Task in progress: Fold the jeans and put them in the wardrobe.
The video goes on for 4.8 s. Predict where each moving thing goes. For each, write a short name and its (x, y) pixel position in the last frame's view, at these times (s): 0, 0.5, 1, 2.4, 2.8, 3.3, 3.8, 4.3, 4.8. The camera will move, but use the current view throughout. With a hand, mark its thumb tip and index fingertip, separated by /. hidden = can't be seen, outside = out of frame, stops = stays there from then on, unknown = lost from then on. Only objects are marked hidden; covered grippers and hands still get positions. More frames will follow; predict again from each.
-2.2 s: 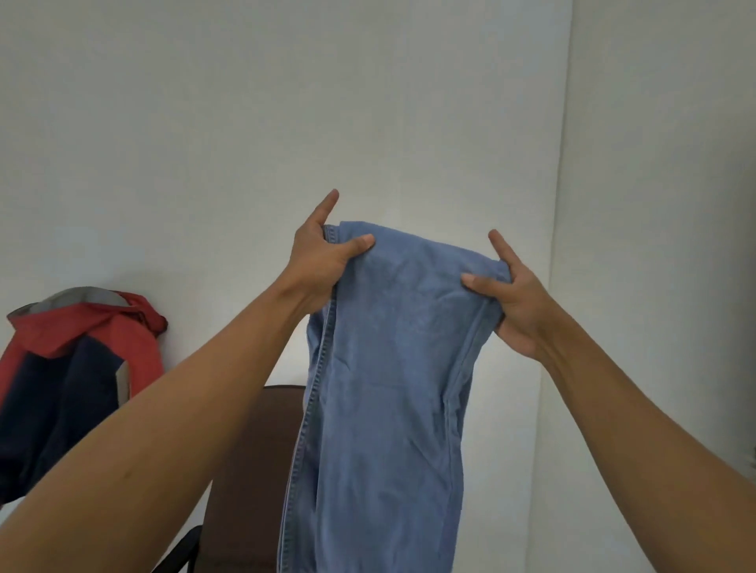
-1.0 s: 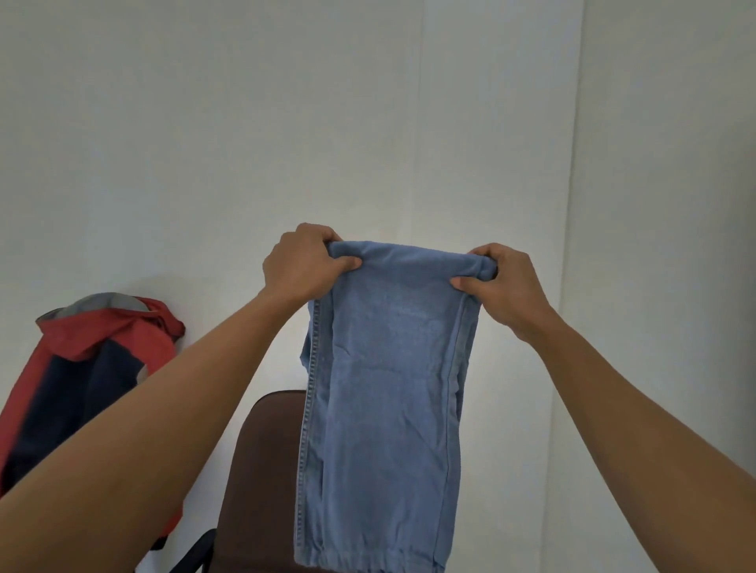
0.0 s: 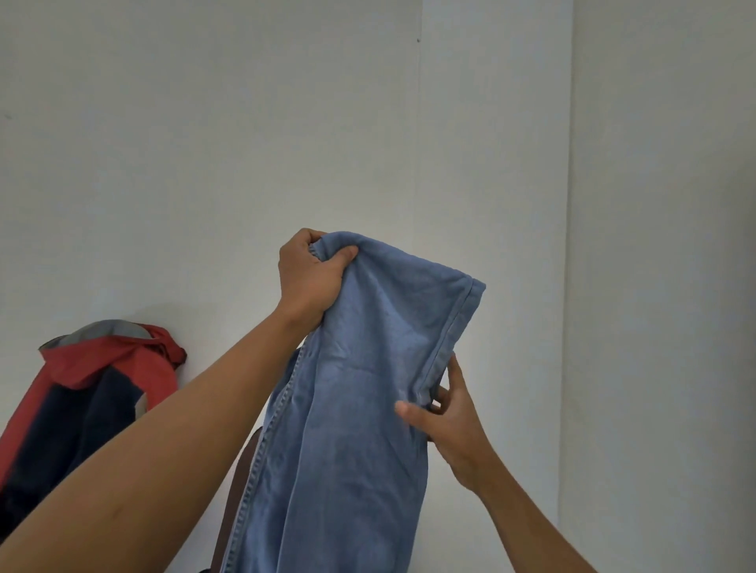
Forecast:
light blue jeans: (360, 408) (372, 405) (413, 432) (398, 405) (388, 407) (388, 407) (381, 408) (405, 405) (411, 393)
left hand: (352, 246)/(336, 244) (329, 250)/(296, 230) (352, 323)/(308, 320) (344, 327)/(284, 283) (366, 325)/(289, 292) (358, 324)/(290, 283) (357, 333)/(298, 286) (360, 353)/(319, 341) (321, 333)/(341, 358)
right hand: (390, 406)/(430, 343) (419, 381)/(396, 366) (439, 313)/(431, 285) (469, 300)/(467, 302) (439, 319)/(438, 290) (468, 325)/(441, 340) (437, 367)/(450, 331) (447, 372)/(452, 342) (493, 326)/(474, 354)

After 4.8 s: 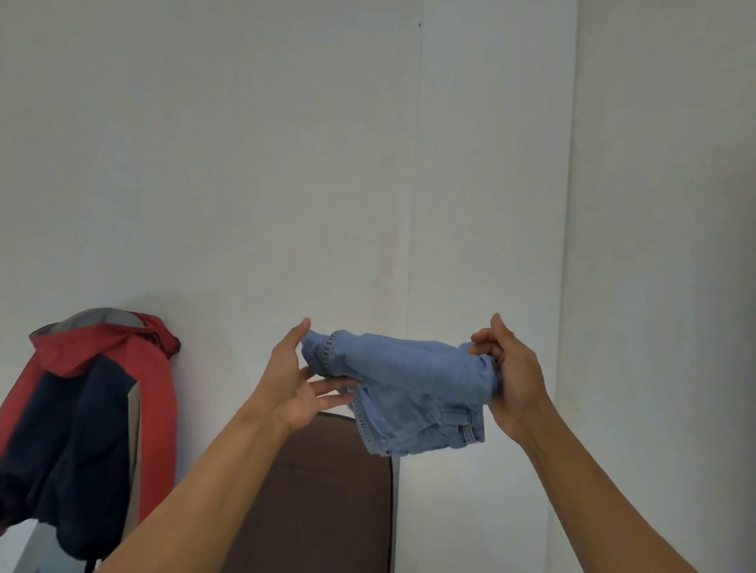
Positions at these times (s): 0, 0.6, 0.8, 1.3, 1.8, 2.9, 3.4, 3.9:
light blue jeans: (408, 384) (412, 422) (411, 443) (447, 488) outside hidden hidden hidden
left hand: (317, 322)/(337, 349) (359, 413)/(313, 360) (351, 416)/(306, 365) (399, 449)/(407, 452) (577, 494)/(560, 461) unknown
right hand: (492, 317)/(472, 345) (465, 404)/(521, 343) (474, 391)/(448, 418) (505, 450)/(520, 425) outside unknown

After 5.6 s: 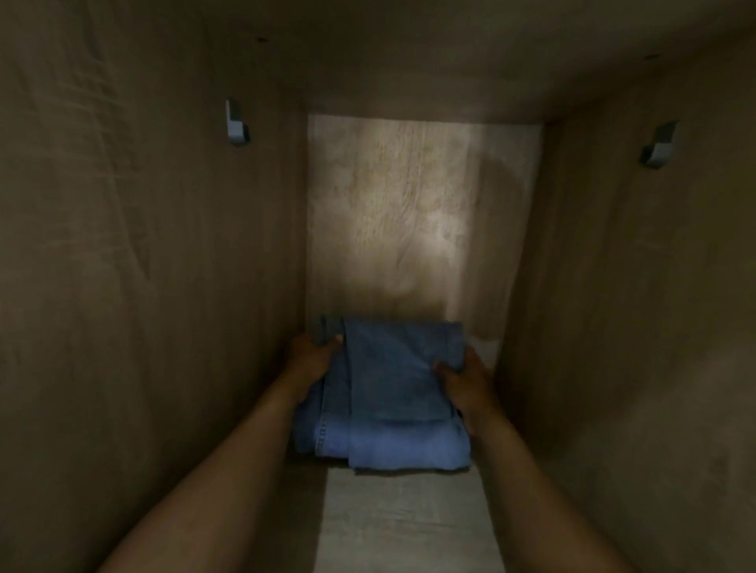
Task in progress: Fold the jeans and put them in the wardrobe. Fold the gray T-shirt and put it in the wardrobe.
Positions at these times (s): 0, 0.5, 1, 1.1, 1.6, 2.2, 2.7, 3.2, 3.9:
light blue jeans: (387, 393) (386, 422) (385, 412) (386, 411) (389, 419) (395, 411) (397, 404) (393, 435) hidden
left hand: (350, 332)/(338, 339) (336, 409)/(318, 403) (327, 391)/(313, 391) (327, 391)/(314, 389) (378, 410)/(368, 380) (386, 405)/(380, 376) (375, 407)/(365, 409) (328, 513)/(322, 482) unknown
right hand: (437, 359)/(432, 356) (423, 425)/(430, 390) (436, 390)/(447, 373) (440, 392)/(445, 380) (415, 401)/(428, 386) (413, 409)/(414, 387) (417, 421)/(419, 428) (381, 486)/(379, 468) unknown

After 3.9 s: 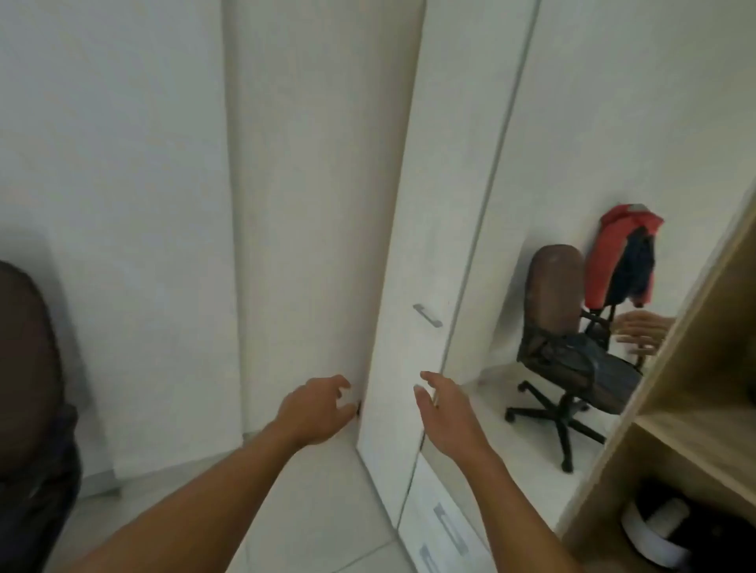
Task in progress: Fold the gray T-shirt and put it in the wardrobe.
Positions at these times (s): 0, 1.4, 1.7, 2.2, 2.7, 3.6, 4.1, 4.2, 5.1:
gray T-shirt with Indonesia print: (33, 502) (33, 502) (33, 502) outside outside outside outside outside outside
left hand: (358, 402)/(351, 383) outside outside outside outside outside outside outside outside
right hand: (419, 387)/(421, 373) outside outside outside outside outside outside outside outside

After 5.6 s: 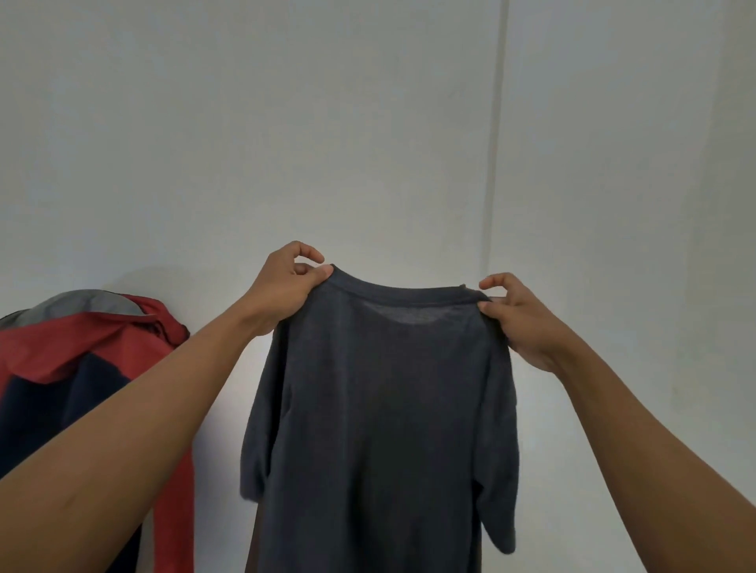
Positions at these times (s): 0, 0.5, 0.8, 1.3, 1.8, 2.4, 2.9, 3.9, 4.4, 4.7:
gray T-shirt with Indonesia print: (384, 443) (382, 444) (387, 436) (387, 422) (386, 408) (367, 410) (368, 407) outside outside outside
left hand: (331, 261)/(323, 259) (311, 300)/(294, 289) (304, 281)/(319, 302) (327, 297)/(350, 279) (345, 264)/(350, 261) (326, 259)/(330, 262) (329, 264)/(343, 241) (286, 461)/(262, 414) outside/(260, 553) outside
right hand: (479, 304)/(472, 290) (489, 300)/(480, 313) (498, 305)/(482, 328) (473, 302)/(450, 285) (437, 273)/(435, 265) (431, 285)/(433, 266) (436, 271)/(435, 268) (403, 490)/(412, 449) outside outside

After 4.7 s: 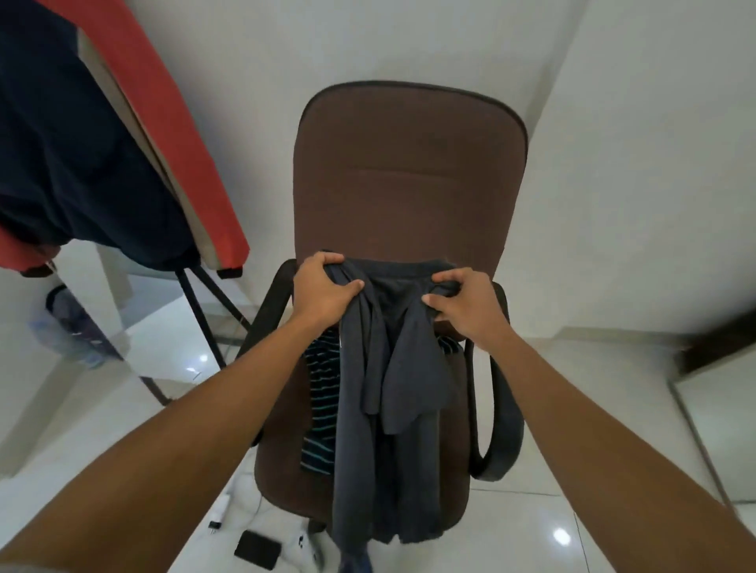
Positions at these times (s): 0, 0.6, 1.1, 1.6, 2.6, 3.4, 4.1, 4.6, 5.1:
gray T-shirt with Indonesia print: (390, 396) (381, 372) (381, 416) (382, 452) (383, 459) (379, 455) stops
left hand: (363, 279)/(344, 260) (367, 277)/(362, 268) (355, 381)/(341, 353) (352, 513)/(357, 504) (355, 407)/(351, 419) (344, 408)/(340, 394) (348, 475)/(336, 462) (351, 485)/(336, 481) (355, 464)/(334, 440)
right hand: (426, 298)/(433, 283) (406, 292)/(413, 284) (423, 386)/(424, 349) (438, 500)/(434, 492) (418, 419)/(424, 422) (410, 409)/(415, 405) (418, 463)/(425, 464) (426, 457)/(428, 463) (415, 447)/(426, 426)

